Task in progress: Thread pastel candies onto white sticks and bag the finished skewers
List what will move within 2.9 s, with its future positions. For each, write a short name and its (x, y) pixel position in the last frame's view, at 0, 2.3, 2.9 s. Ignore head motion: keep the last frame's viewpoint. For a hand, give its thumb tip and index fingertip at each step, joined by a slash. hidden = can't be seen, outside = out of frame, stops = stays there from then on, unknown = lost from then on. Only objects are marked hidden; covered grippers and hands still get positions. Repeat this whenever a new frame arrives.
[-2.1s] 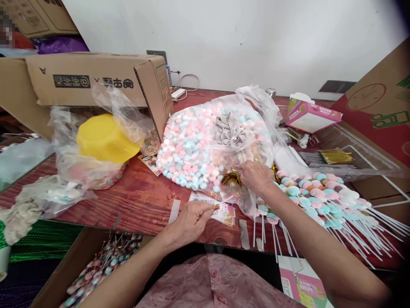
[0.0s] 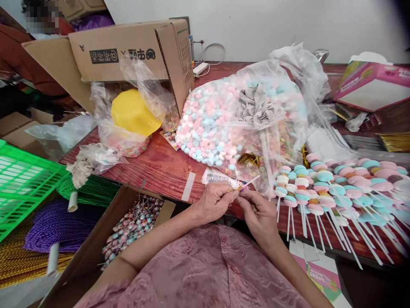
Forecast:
bagged pastel candy skewer: (229, 193) (157, 215) hidden
gold twist tie: (240, 191) (165, 211) hidden
left hand: (238, 192)/(230, 205) (167, 219)/(166, 218) (226, 187)/(229, 188)
right hand: (240, 198)/(238, 199) (195, 206)/(193, 205) (335, 203)/(325, 196)

